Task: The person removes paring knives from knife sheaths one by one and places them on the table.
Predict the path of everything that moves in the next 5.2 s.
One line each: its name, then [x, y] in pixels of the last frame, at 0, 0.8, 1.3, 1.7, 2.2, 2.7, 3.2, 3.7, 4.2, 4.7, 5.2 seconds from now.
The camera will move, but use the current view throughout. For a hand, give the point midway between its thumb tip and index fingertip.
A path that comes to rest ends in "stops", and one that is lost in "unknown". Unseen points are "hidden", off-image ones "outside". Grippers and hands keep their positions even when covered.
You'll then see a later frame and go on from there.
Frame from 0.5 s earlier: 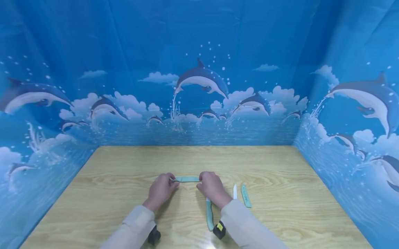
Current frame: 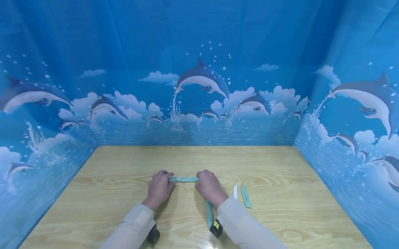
mint green knife sheath: [191, 180] [191, 185] [190, 188] [191, 189] [191, 190] [191, 190] [191, 188] [192, 185] [194, 181] [195, 175] [197, 170]
left hand: [174, 179] [173, 182] [174, 186] [173, 187] [173, 187] [173, 188] [173, 188] [174, 186] [173, 184] [174, 182] [177, 183]
right hand: [196, 181] [196, 185] [195, 189] [195, 190] [195, 191] [198, 192] [198, 189] [197, 186] [196, 182] [196, 176] [197, 170]

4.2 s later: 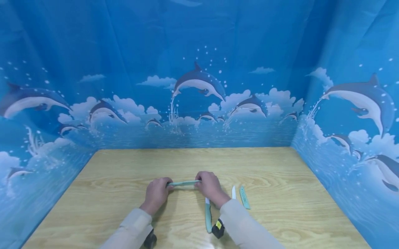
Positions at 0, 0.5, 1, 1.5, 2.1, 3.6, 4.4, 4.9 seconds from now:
paring knife with mint green handle and white blade: [176, 184] [178, 182] [181, 181] [184, 181] [187, 183] [192, 183] stops
mint green knife sheath: [192, 183] [194, 177] [195, 172] [194, 169] stops
left hand: [172, 186] [172, 184] [175, 185] [180, 189] [185, 191] [194, 192] stops
right hand: [194, 183] [194, 178] [195, 172] stops

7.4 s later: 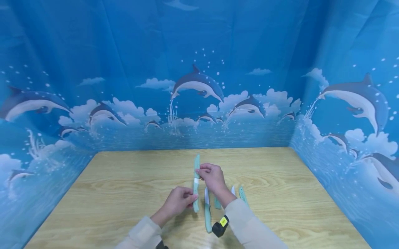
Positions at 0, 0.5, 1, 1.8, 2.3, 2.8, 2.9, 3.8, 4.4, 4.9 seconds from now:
paring knife with mint green handle and white blade: [196, 187] [197, 189] [197, 190] [197, 191] [197, 192] [197, 193] [197, 193] [198, 194] [197, 195] [199, 203]
mint green knife sheath: [197, 166] [198, 166] [199, 166] [198, 165] [199, 164] [199, 164] [200, 164] [202, 164] [202, 164] [205, 162]
left hand: [197, 198] [197, 200] [198, 201] [198, 202] [198, 204] [198, 205] [198, 205] [198, 206] [198, 207] [199, 213]

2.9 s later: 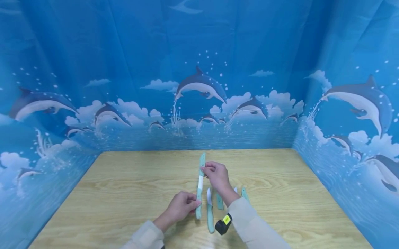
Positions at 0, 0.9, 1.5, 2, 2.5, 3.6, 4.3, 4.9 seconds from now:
paring knife with mint green handle and white blade: [199, 193] [200, 194] [200, 195] [201, 203] [201, 201] [193, 196] [190, 200] [188, 202]
mint green knife sheath: [203, 165] [204, 164] [204, 164] [208, 162] [208, 162] [205, 170] [202, 175] [198, 183]
left hand: [200, 205] [201, 206] [200, 207] [201, 213] [202, 212] [195, 207] [192, 212] [190, 213]
right hand: [202, 166] [203, 166] [203, 166] [206, 165] [207, 165] [203, 173] [201, 178] [199, 180]

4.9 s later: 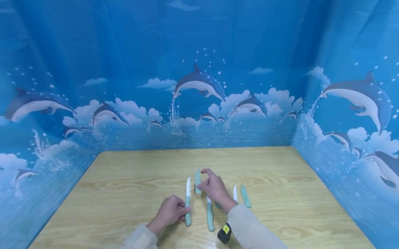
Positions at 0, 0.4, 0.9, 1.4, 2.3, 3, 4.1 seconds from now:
mint green knife sheath: [198, 182] [196, 188] [196, 192] [195, 196] stops
left hand: [189, 212] [187, 213] [184, 215] [183, 216] stops
right hand: [199, 179] [195, 182] [194, 190] [193, 195] [192, 195] [191, 195] [193, 188]

